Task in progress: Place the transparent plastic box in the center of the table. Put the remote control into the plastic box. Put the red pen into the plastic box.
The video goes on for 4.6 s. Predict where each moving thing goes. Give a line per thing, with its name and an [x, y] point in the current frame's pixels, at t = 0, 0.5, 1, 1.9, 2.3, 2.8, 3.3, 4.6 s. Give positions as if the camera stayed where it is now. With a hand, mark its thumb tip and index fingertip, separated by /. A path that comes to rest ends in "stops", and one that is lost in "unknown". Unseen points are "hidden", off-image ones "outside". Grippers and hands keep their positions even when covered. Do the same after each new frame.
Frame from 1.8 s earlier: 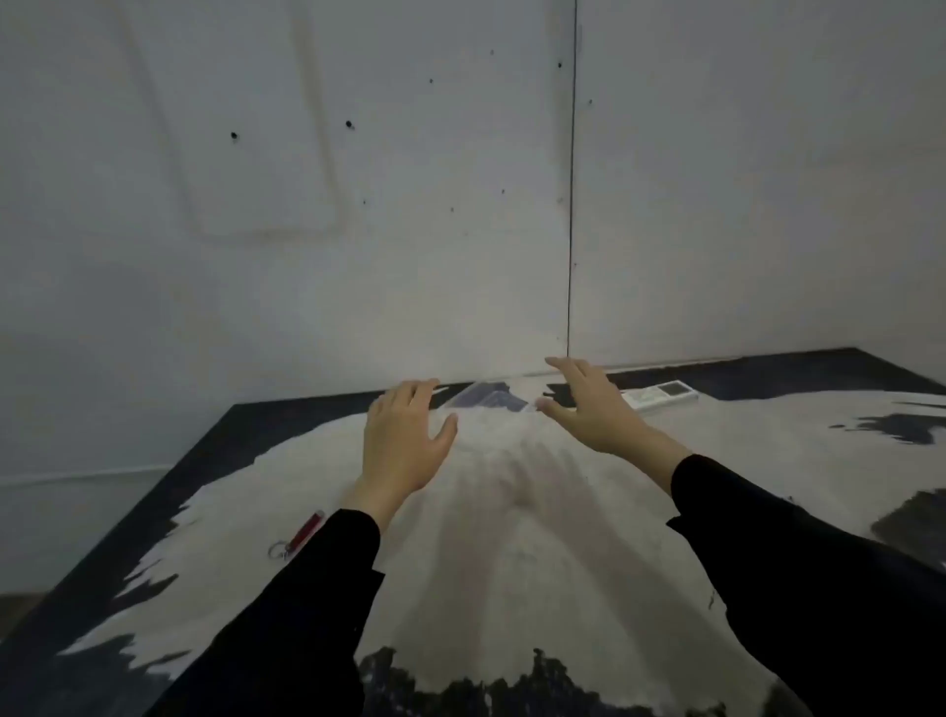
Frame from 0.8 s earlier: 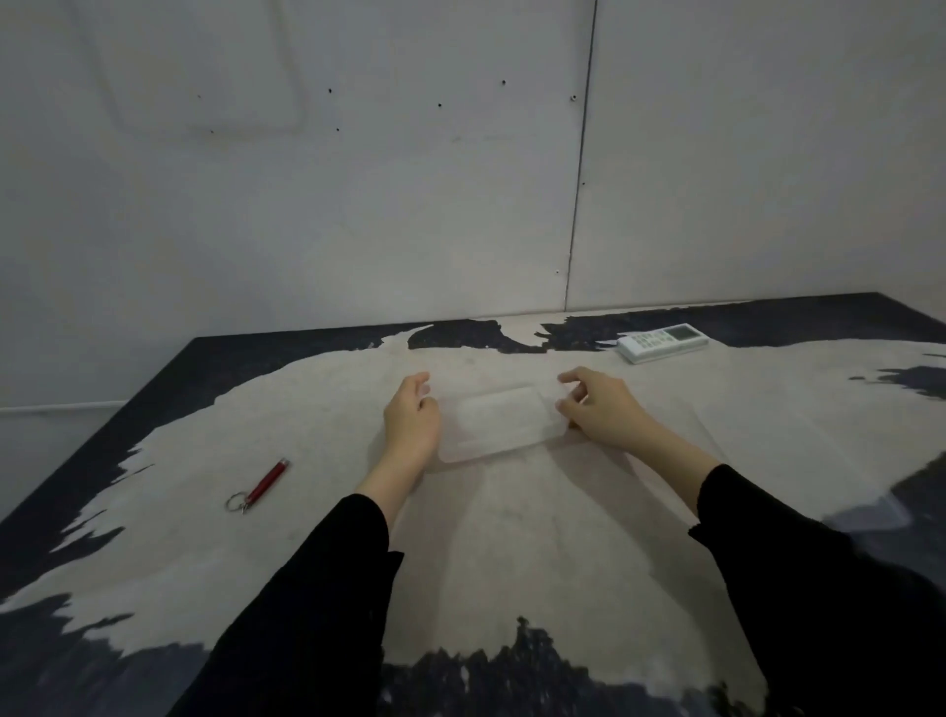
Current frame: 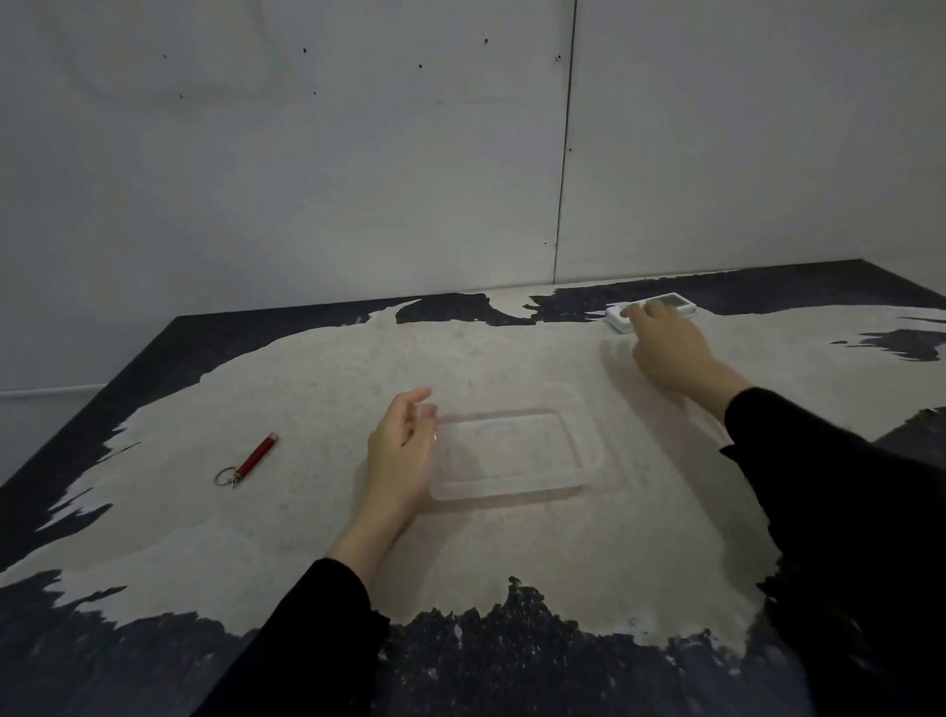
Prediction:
white remote control: [652, 310] [637, 310] [538, 354] [492, 422] [496, 435] [489, 425] stops
red pen with key ring: [256, 457] [256, 457] [256, 457] [256, 457] [256, 457] [256, 457] hidden [478, 464]
left hand: [431, 406]/[435, 387] [432, 406]/[438, 388] [430, 405]/[435, 386] [455, 407]/[456, 377] [444, 412]/[442, 377] [453, 419]/[450, 380] [272, 436]/[267, 436] [461, 456]/[477, 446]
right hand: [646, 341]/[633, 316] [630, 316]/[610, 301] [553, 371]/[555, 316] [531, 426]/[514, 406] [511, 450]/[510, 428] [514, 437]/[506, 414] [521, 413]/[516, 413] [533, 453]/[518, 455]

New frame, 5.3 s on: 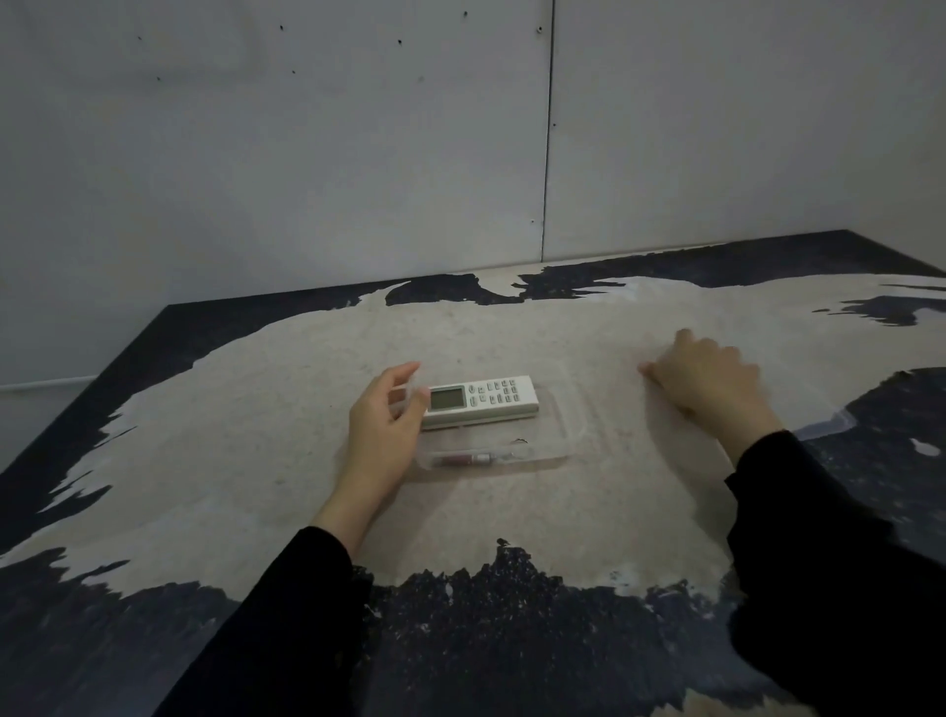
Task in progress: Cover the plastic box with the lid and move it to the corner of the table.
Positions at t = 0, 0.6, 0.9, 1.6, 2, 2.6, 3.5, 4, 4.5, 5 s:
transparent plastic box: [492, 421] [492, 421] [492, 421] [492, 421] [492, 421] [492, 421] [492, 421] [502, 412] [715, 320] [828, 245]
white remote control: [477, 401] [477, 401] [477, 401] [477, 401] [477, 401] [477, 401] [477, 401] [482, 398] [707, 305] [818, 235]
red pen with key ring: [466, 460] [466, 460] [466, 460] [466, 460] [466, 460] [466, 460] hidden hidden [694, 349] hidden
transparent plastic lid: [751, 387] [586, 352] [513, 386] [494, 398] [496, 400] [495, 401] [493, 403] [502, 396] [714, 308] [832, 236]
left hand: [425, 385]/[424, 362] [441, 364]/[444, 343] [460, 368]/[466, 395] [418, 385]/[399, 366] [417, 387]/[406, 359] [445, 399]/[414, 366] [465, 403]/[454, 359] [423, 393]/[412, 358] [669, 318]/[637, 295] [788, 251]/[775, 248]
right hand: [648, 361]/[687, 352] [576, 263]/[558, 238] [520, 320]/[500, 295] [560, 355]/[550, 349] [558, 363]/[548, 347] [516, 392]/[538, 352] [468, 404]/[479, 357] [465, 453]/[469, 414] [721, 336]/[727, 315] [828, 262]/[847, 258]

